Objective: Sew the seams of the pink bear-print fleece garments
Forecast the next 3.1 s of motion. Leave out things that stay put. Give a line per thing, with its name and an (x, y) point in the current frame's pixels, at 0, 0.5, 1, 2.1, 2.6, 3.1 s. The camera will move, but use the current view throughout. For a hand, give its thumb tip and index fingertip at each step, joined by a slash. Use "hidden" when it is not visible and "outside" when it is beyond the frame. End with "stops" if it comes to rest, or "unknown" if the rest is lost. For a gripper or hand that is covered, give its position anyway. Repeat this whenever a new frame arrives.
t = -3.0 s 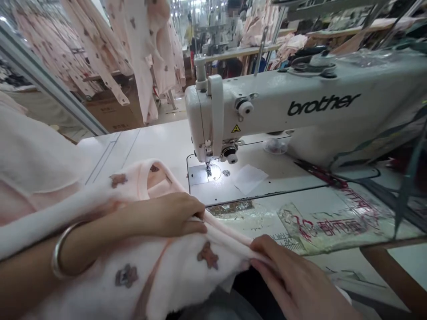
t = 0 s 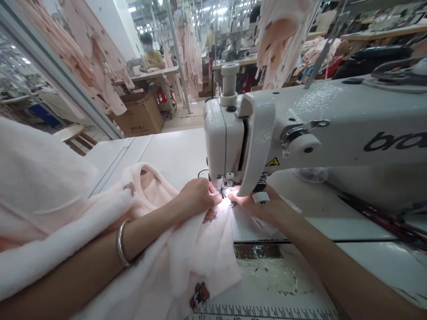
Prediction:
pink bear-print fleece garment: (143, 240) (144, 249) (142, 250) (145, 242) (144, 240) (139, 239)
left hand: (219, 197)/(216, 208) (218, 194)/(213, 205) (217, 193)/(214, 204) (217, 191)/(217, 193) unknown

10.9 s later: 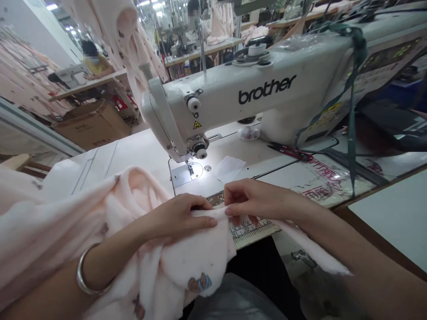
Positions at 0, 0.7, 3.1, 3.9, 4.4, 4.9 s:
pink bear-print fleece garment: (127, 240) (129, 234) (113, 227) (114, 225) (117, 217) (83, 240)
left hand: (218, 222)/(214, 220) (215, 213)/(213, 218) (185, 169)/(178, 174) (185, 167)/(185, 170) unknown
right hand: (227, 213)/(231, 209) (224, 214)/(229, 209) (204, 162)/(204, 164) (211, 196)/(201, 204) (198, 193)/(190, 190) (181, 200)/(171, 197)

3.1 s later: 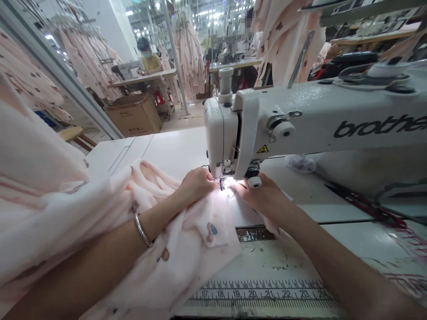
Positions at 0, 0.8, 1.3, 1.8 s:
pink bear-print fleece garment: (133, 227) (136, 226) (140, 218) (107, 239)
right hand: (240, 184)/(239, 185) (245, 230)/(230, 235) (227, 219)/(218, 212) (214, 229)/(201, 218)

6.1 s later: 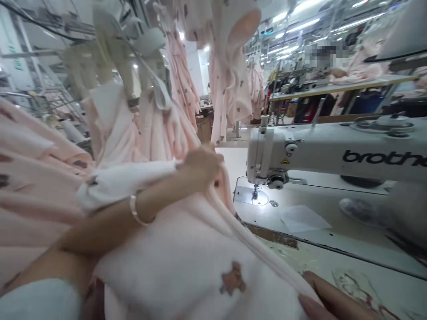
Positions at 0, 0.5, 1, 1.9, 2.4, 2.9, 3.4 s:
pink bear-print fleece garment: (177, 244) (166, 193) (182, 206) (182, 188) (176, 194) (185, 193) (189, 195)
round clear plastic container: (360, 212) (360, 212) (361, 211) (425, 265) stops
left hand: (221, 177)/(221, 174) (193, 155)/(193, 163) (204, 176)/(205, 180) (235, 274)/(236, 266) (237, 265)/(244, 260) (257, 247)/(245, 248) (262, 251)/(255, 251)

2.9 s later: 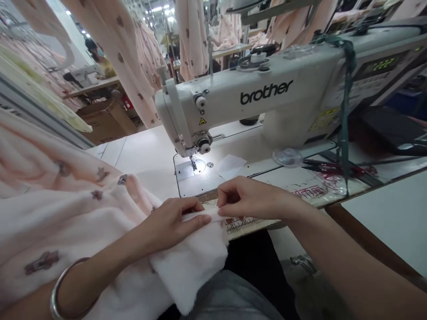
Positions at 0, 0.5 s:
left hand: (211, 216)/(203, 222) (216, 216)/(211, 218)

